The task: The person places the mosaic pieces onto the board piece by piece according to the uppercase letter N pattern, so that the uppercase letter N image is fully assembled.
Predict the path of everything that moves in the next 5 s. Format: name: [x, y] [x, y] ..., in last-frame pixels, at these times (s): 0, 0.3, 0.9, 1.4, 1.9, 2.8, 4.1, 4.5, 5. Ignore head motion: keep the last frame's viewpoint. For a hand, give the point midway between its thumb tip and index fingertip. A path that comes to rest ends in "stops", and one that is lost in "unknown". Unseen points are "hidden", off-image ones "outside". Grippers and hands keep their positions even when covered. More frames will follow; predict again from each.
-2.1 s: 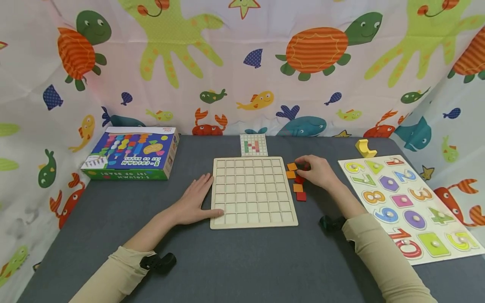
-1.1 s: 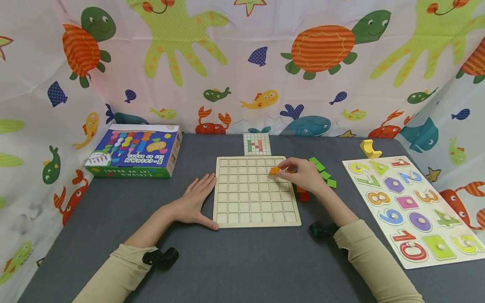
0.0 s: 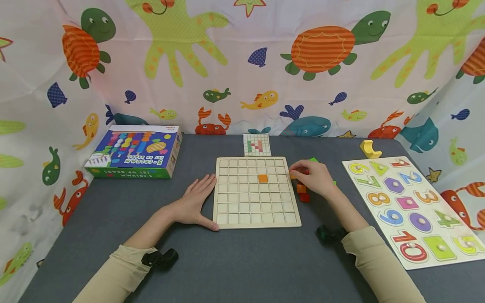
orange square tile: [293, 176] [294, 175] [294, 174] [291, 175] [266, 186] stops
orange square tile: [302, 189] [302, 189] [302, 189] [302, 189] hidden hidden [287, 189] [268, 195] [264, 196]
right hand: [291, 171] [300, 174] [298, 174] [294, 177] [271, 187] [291, 183] [288, 190] [271, 196] [270, 195]

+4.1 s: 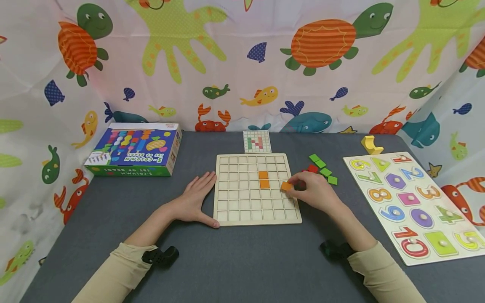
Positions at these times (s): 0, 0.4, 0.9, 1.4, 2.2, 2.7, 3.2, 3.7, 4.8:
orange square tile: [287, 186] [268, 192] stops
red square tile: hidden hidden hidden [304, 193] [299, 192] [269, 200] [266, 203] stops
red square tile: hidden [306, 174] [306, 174] [306, 174] [306, 174] [306, 174] [306, 174] hidden [292, 178]
right hand: [289, 187] [272, 193] [271, 192] [301, 192] [300, 193] [272, 201] [270, 204] [298, 177] [292, 178]

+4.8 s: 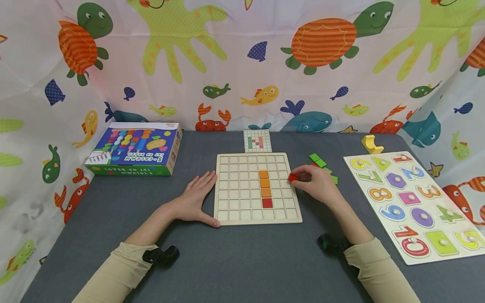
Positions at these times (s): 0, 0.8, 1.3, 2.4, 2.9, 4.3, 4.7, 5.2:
red square tile: [293, 178] [255, 193] stops
red square tile: [313, 168] [313, 168] [313, 168] [313, 167] [306, 170] [244, 183] stops
right hand: [292, 178] [256, 194] [257, 192] [313, 167] [306, 169] [245, 184] [259, 176] [297, 161]

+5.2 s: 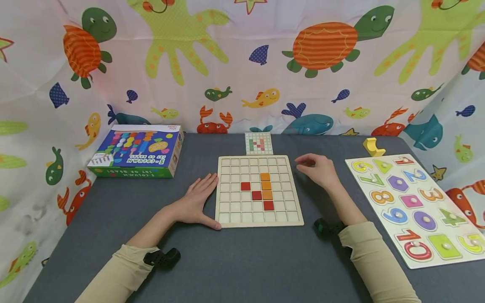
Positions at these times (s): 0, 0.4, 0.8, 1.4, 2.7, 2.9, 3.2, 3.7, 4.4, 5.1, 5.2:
green square tile: [315, 159] [315, 158] [315, 159] [294, 162] [236, 178] stops
green square tile: [322, 166] [322, 166] [322, 166] [322, 166] [322, 166] [322, 166] [322, 166] [322, 166] [321, 166] [309, 165] [303, 166]
right hand: [298, 163] [315, 158] [317, 159] [295, 161] [238, 177] [237, 177] [244, 174] [280, 167] [320, 164] [308, 163] [303, 164]

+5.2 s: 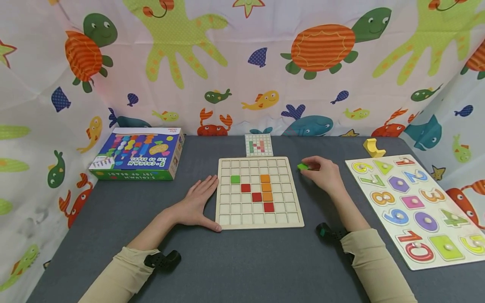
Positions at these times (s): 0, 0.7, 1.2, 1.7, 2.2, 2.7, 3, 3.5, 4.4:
green square tile: [302, 167] [256, 180] [237, 187] stops
green square tile: [327, 176] [327, 176] [327, 176] [327, 176] [327, 176] [327, 176] [327, 175] [326, 175] [286, 179]
right hand: [303, 165] [257, 179] [238, 186] [237, 186] [238, 185] [270, 175] [300, 170] [325, 173] [285, 178]

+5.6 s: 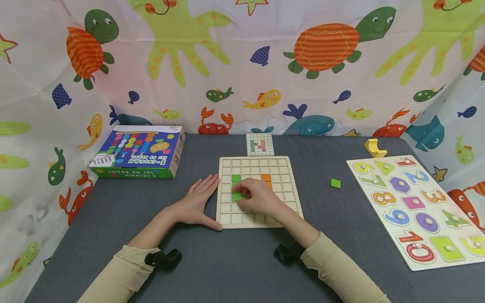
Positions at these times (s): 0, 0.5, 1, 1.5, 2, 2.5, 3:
green square tile: [336, 183] [336, 183] [336, 183] [336, 183] [326, 184] [312, 185] [273, 192]
right hand: [238, 196] [249, 189] [297, 180] [332, 181] [323, 182] [309, 182] [274, 189]

